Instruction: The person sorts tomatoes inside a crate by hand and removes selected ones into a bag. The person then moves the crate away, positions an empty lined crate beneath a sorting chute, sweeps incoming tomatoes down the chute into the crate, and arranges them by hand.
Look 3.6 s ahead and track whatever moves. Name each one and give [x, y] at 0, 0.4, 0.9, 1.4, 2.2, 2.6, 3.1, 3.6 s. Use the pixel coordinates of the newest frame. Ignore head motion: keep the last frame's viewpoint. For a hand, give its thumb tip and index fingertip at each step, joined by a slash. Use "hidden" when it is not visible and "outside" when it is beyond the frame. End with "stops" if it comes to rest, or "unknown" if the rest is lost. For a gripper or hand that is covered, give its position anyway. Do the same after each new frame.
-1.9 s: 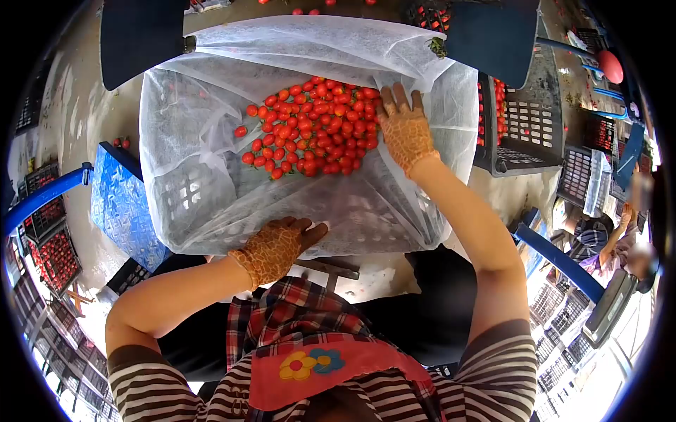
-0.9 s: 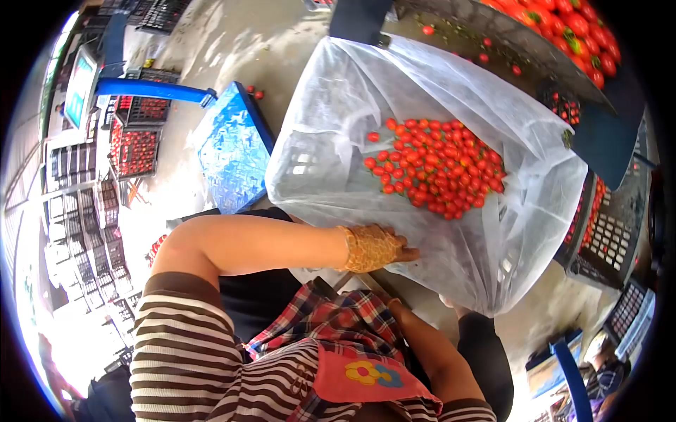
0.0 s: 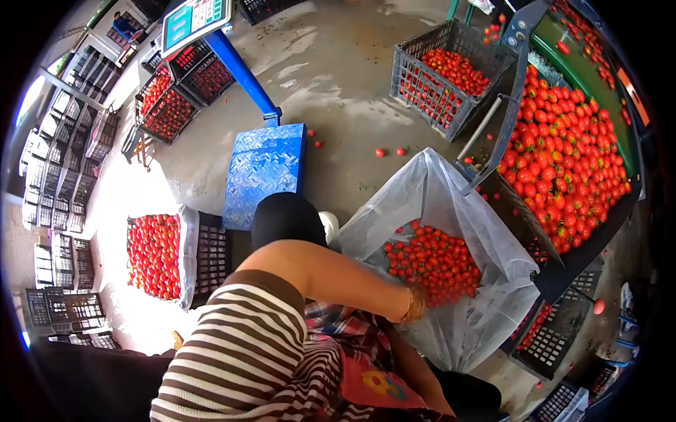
blue platform scale: [264, 174] [264, 174] [274, 181] [246, 161] [251, 163] [263, 170] [264, 167] [266, 176]
left hand: [403, 313]/[418, 312] [248, 189]/[233, 182] [224, 209]/[232, 233] [225, 213]/[232, 230] [264, 182]/[256, 173] [278, 145]/[268, 136] stops
right hand: [409, 348]/[410, 341] [385, 333]/[384, 321] outside outside outside outside outside [173, 12]/[204, 6]

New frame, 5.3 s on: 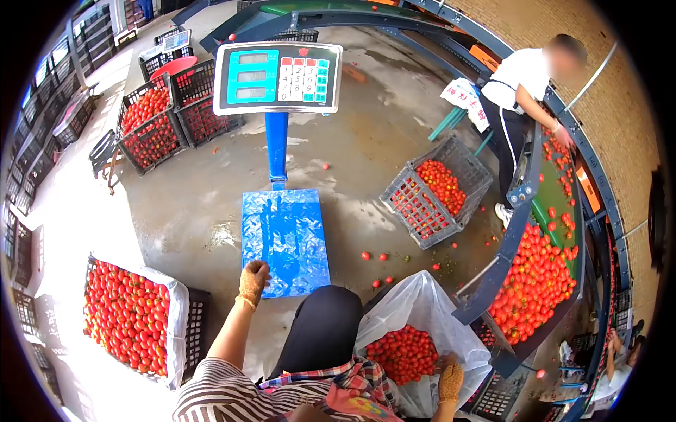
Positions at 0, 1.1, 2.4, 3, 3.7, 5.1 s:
chute gate lever with red knob: [541, 373] [541, 373] [508, 393] [492, 395] [490, 395] [496, 395]
metal chute gate flap: [494, 332] [494, 332] [482, 341] [463, 343] [460, 346] [469, 344]
left hand: [269, 266]/[270, 266] [379, 399]/[392, 396] [499, 346]/[514, 334] [501, 330]/[509, 321] [501, 335]/[514, 325] [534, 329]/[542, 318]
right hand: [451, 359]/[444, 358] [446, 395]/[447, 401] [505, 389]/[510, 386] [486, 393]/[490, 389] stops

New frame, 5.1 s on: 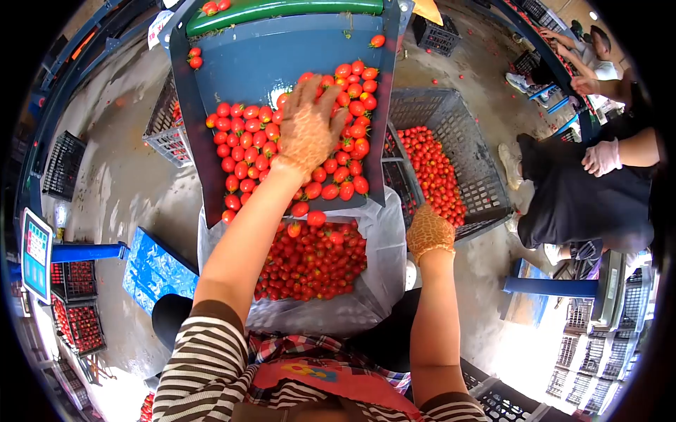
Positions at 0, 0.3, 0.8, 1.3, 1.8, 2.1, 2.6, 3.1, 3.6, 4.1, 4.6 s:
chute gate lever with red knob: [428, 222] [429, 228] [430, 225] [429, 219] [445, 184] [445, 143] stops
metal chute gate flap: [312, 205] [325, 206] [294, 207] [292, 203] [294, 189] [292, 171] stops
left hand: [344, 111]/[338, 87] [380, 55]/[383, 41] [337, 176]/[336, 164] [349, 183]/[339, 151] [294, 257]/[292, 246] [324, 296]/[327, 283] [297, 262]/[305, 257] [286, 297]/[282, 281] [341, 245]/[331, 225] [290, 313]/[302, 308] [219, 278]/[201, 257]
right hand: [415, 225]/[421, 218] [416, 226]/[423, 218] [412, 228]/[423, 217] [418, 225]/[424, 218] [429, 189]/[447, 170] [412, 199]/[435, 192] [383, 240]/[402, 237] [384, 241]/[403, 233] [383, 239]/[399, 233] [384, 241]/[398, 236] [384, 239]/[403, 231]

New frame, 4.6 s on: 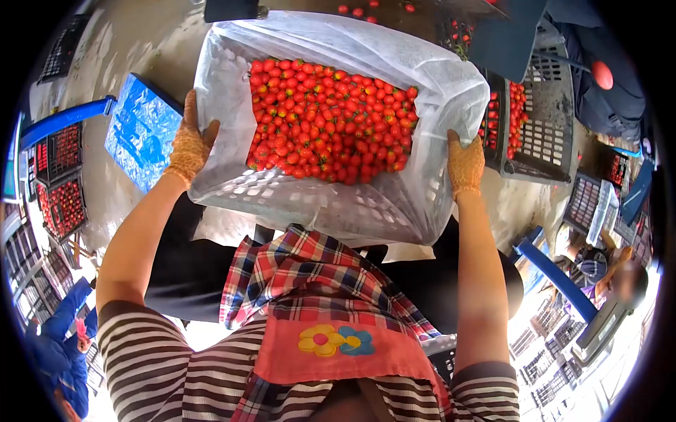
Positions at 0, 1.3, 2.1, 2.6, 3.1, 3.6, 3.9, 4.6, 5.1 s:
white fabric liner bag: [333, 127] [335, 126] [329, 124] [344, 146] [338, 126] [344, 131] [333, 126] [332, 129] [331, 118]
left hand: [212, 122]/[193, 92] [206, 118]/[191, 91] [188, 175]/[193, 164] [181, 175]/[169, 154] [172, 187]/[159, 166] [182, 181]/[188, 169] [189, 165]/[207, 149] [175, 175]/[194, 162] [188, 171]/[197, 162]
right hand: [453, 128]/[473, 131] [374, 193]/[362, 193] [438, 232]/[421, 213] [480, 240]/[487, 238] [440, 232]/[445, 228] [469, 221]/[465, 213] [484, 220]/[473, 224] [465, 227]/[457, 225] [442, 223]/[438, 218]

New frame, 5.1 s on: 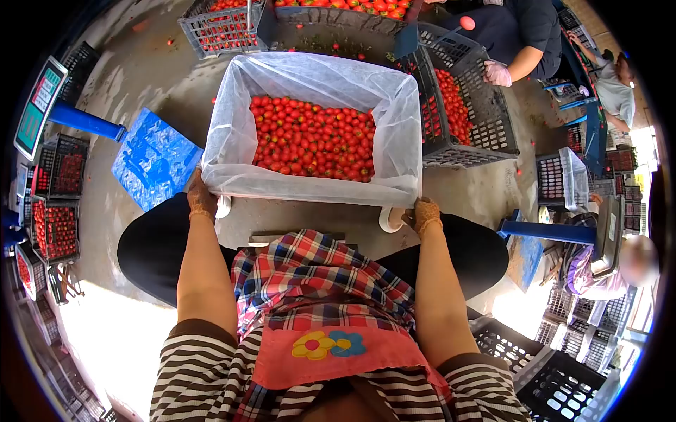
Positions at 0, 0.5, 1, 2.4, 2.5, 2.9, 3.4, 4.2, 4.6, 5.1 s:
white fabric liner bag: [315, 130] [317, 134] [315, 141] [313, 145] [315, 148] [312, 160] [353, 131] [318, 137] stops
left hand: [200, 170]/[206, 168] [215, 94]/[215, 94] [219, 83]/[222, 70] [223, 82]/[221, 77] [223, 82]/[222, 77] [217, 88]/[214, 82] [312, 137]/[311, 113] [278, 158]/[279, 137] [354, 195]/[357, 186] [300, 146]/[299, 147]
right hand: [418, 195]/[414, 196] [420, 110]/[421, 108] [427, 87]/[423, 90] [430, 94]/[430, 95] [426, 94]/[426, 96] [415, 90]/[418, 96] [422, 90]/[429, 95] [416, 91]/[423, 92] [415, 88]/[424, 90] [413, 86]/[422, 91]

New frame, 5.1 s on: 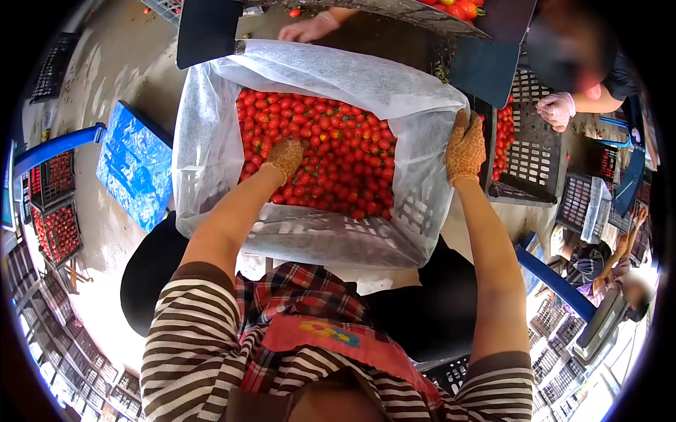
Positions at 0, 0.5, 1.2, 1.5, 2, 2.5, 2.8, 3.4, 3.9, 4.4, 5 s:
chute gate lever with red knob: [589, 87] [589, 87] [589, 87] [589, 87] [589, 87] [589, 87] [589, 87] [548, 155] [519, 155] [515, 153] [514, 155]
metal chute gate flap: [412, 13] [412, 13] [412, 13] [412, 13] [412, 13] [412, 13] [412, 13] [352, 32] [358, 50] [356, 56] [354, 59]
handful of cherry tomatoes: hidden hidden [306, 186] [308, 178] [331, 156] [595, 217] hidden hidden hidden hidden hidden
left hand: [299, 150]/[299, 149] [272, 158]/[273, 154] [307, 193]/[301, 189] [311, 185]/[308, 186] [333, 165]/[333, 165] [603, 205]/[579, 174] [372, 204]/[377, 190] [254, 36]/[254, 11] [363, 30]/outside [368, 53]/[381, 32] [369, 46]/outside
right hand: [462, 112]/[471, 113] [462, 111]/[471, 111] [461, 114]/[468, 115] [461, 113]/[468, 114] [461, 113]/[468, 115] [455, 146]/[487, 140] [545, 154]/[557, 148] [535, 127]/[537, 120] [500, 142]/[519, 121] [494, 146]/[517, 121] [494, 145]/[518, 120]

